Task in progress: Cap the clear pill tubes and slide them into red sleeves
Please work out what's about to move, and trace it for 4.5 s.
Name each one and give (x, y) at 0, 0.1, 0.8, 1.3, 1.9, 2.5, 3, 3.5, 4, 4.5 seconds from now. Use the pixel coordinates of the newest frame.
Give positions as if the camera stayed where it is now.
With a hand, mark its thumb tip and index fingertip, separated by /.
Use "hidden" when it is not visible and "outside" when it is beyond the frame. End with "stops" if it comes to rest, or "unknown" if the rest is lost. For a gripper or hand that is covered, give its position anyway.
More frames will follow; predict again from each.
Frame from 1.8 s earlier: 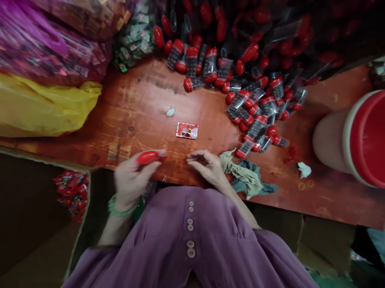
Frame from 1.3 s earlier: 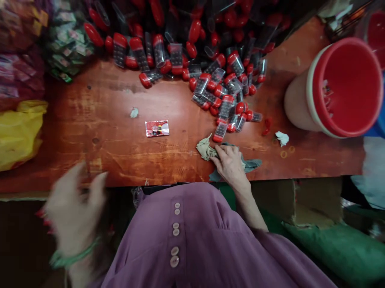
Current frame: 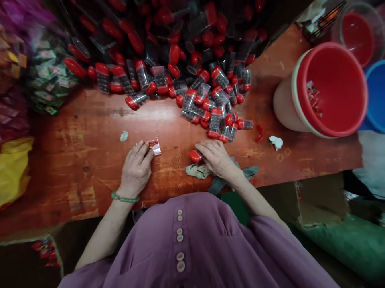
clear pill tube with red cap: (197, 155) (194, 154) (183, 154) (172, 172) (177, 174) (170, 180) (165, 185) (169, 175) (168, 175) (163, 174)
red printed sleeve: (150, 148) (148, 148) (148, 150) (151, 170) (155, 178) (154, 184) (155, 185) (148, 177) (149, 172) (142, 168)
left hand: (149, 159)/(157, 150) (149, 158)/(155, 151) (148, 156)/(151, 157) (149, 176)/(154, 174) (154, 183)/(155, 182) (156, 185)/(156, 184) (161, 189)/(162, 184) (144, 182)/(154, 177) (155, 174)/(161, 173) (154, 174)/(156, 170)
right hand: (203, 155)/(191, 146) (199, 156)/(189, 145) (180, 162)/(177, 152) (175, 176)/(166, 168) (179, 180)/(171, 171) (174, 183)/(168, 175) (168, 189)/(155, 182) (167, 177)/(160, 168) (165, 179)/(160, 165) (159, 180)/(156, 164)

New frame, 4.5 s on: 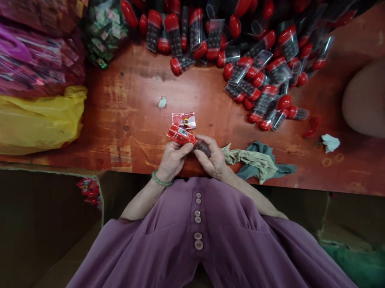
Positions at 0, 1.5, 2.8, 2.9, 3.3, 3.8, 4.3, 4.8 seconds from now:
clear pill tube with red cap: (200, 146) (197, 147) (194, 146) (193, 144) (196, 145) (200, 155) (199, 150) (196, 146)
red printed sleeve: (181, 136) (182, 134) (178, 134) (177, 133) (180, 134) (179, 147) (183, 140) (189, 142)
left hand: (194, 144)/(193, 142) (196, 144)/(194, 144) (198, 138)/(195, 139) (198, 139)/(195, 139) (194, 143)/(195, 140) (200, 149)/(199, 147) (194, 148)/(194, 141) (200, 152)/(199, 154)
right hand: (195, 151)/(193, 136) (201, 152)/(196, 141) (190, 152)/(191, 145) (191, 151)/(191, 147) (195, 152)/(194, 145) (196, 162)/(193, 153) (196, 156)/(193, 146) (196, 154)/(193, 139)

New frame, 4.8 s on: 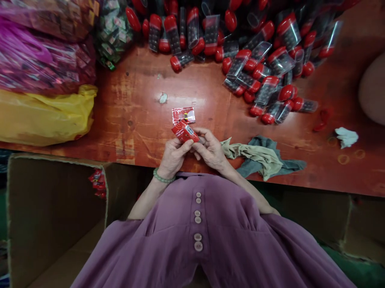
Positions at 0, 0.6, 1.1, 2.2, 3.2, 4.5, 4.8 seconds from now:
clear pill tube with red cap: (192, 137) (170, 147) (58, 203) hidden hidden hidden hidden
red printed sleeve: (185, 133) (162, 145) (55, 200) hidden hidden hidden hidden
clear pill tube with red cap: (286, 94) (286, 94) (286, 94) (291, 92) (240, 118) (205, 134) (205, 137)
red printed sleeve: (183, 114) (183, 114) (183, 114) (185, 113) (187, 114) (193, 135) (192, 137)
left hand: (195, 141)/(195, 145) (172, 153)/(173, 151) (106, 178)/(119, 170) (191, 123)/(189, 124) (190, 117)/(187, 121) (190, 136)/(191, 136) (191, 137)/(191, 138)
right hand: (192, 144)/(190, 131) (166, 159)/(170, 148) (192, 126)/(187, 117) (276, 101)/(293, 91) (239, 118)/(236, 113) (209, 137)/(202, 130) (208, 140)/(202, 134)

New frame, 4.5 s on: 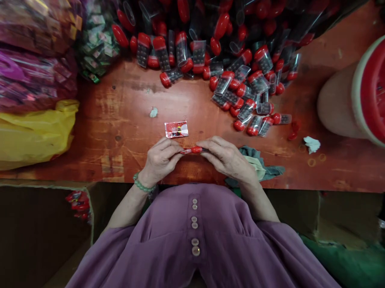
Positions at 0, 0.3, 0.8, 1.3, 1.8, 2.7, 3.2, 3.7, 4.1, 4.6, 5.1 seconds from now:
clear pill tube with red cap: (198, 150) (197, 151) (196, 155) (200, 147) (199, 148) (195, 155) (196, 157) (193, 151) (193, 147) (191, 147) (188, 145)
red printed sleeve: (186, 151) (185, 152) (188, 156) (181, 155) (178, 152) (181, 155) (180, 155) (174, 145) (172, 139) (172, 137) (168, 138)
left hand: (183, 152)/(184, 152) (184, 153)/(184, 153) (187, 156)/(186, 159) (185, 155)/(184, 156) (185, 155)/(182, 151) (187, 154)/(187, 155) (190, 157)/(189, 162) (186, 146)/(184, 140) (183, 147)/(185, 148) (182, 144)/(186, 147) (178, 141)/(181, 142)
right hand: (202, 153)/(195, 146) (200, 155)/(194, 148) (200, 158)/(194, 157) (201, 151)/(194, 145) (199, 153)/(194, 142) (193, 161)/(183, 152) (193, 164)/(184, 157) (191, 156)/(183, 148) (189, 152)/(184, 146) (188, 153)/(181, 139) (188, 149)/(179, 141)

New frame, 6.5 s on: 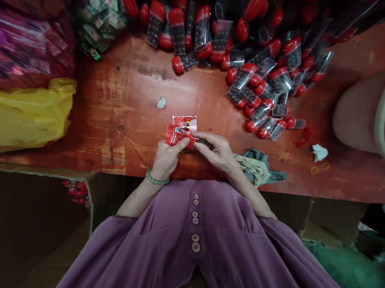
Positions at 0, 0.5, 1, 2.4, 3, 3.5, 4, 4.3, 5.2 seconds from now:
clear pill tube with red cap: (197, 143) (197, 138) (206, 147) (212, 154) (207, 146) (217, 145) (192, 156) (191, 156) (193, 150)
red printed sleeve: (177, 137) (180, 128) (187, 137) (179, 153) (180, 156) (170, 145) (165, 142) (164, 140) (171, 141)
left hand: (190, 138)/(186, 135) (193, 135)/(192, 137) (201, 146)/(197, 139) (195, 154)/(194, 145) (194, 156)/(194, 147) (178, 145)/(183, 140) (173, 143)/(179, 143) (172, 144)/(177, 141) (181, 146)/(182, 141)
right hand: (195, 145)/(187, 135) (195, 141)/(191, 127) (201, 151)/(200, 137) (209, 163)/(214, 153) (195, 154)/(202, 147) (201, 151)/(210, 147) (185, 161)/(181, 154) (183, 160)/(178, 152) (186, 156)/(181, 139)

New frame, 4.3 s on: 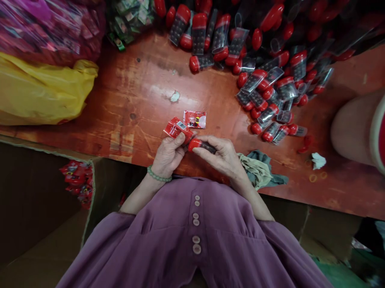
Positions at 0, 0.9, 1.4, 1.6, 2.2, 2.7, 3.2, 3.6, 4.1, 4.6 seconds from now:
clear pill tube with red cap: (202, 146) (204, 141) (205, 140) (205, 139) (205, 138) (203, 139) (202, 139) (203, 142) (198, 134) (197, 138)
red printed sleeve: (177, 130) (183, 131) (186, 132) (186, 132) (191, 131) (188, 126) (190, 125) (194, 130) (186, 120) (182, 122)
left hand: (185, 132)/(189, 133) (193, 136)/(193, 132) (197, 140)/(198, 137) (197, 140)/(199, 137) (200, 138)/(201, 141) (196, 136)/(194, 137) (194, 132)/(195, 138) (202, 136)/(201, 134) (191, 128)/(191, 131) (193, 130)/(191, 129)
right hand: (194, 150)/(189, 142) (197, 146)/(193, 130) (197, 145)/(193, 132) (198, 145)/(195, 130) (201, 138)/(199, 130) (198, 141)/(197, 129) (199, 139)/(197, 128) (205, 141)/(199, 132) (199, 136)/(195, 124) (191, 143)/(194, 125)

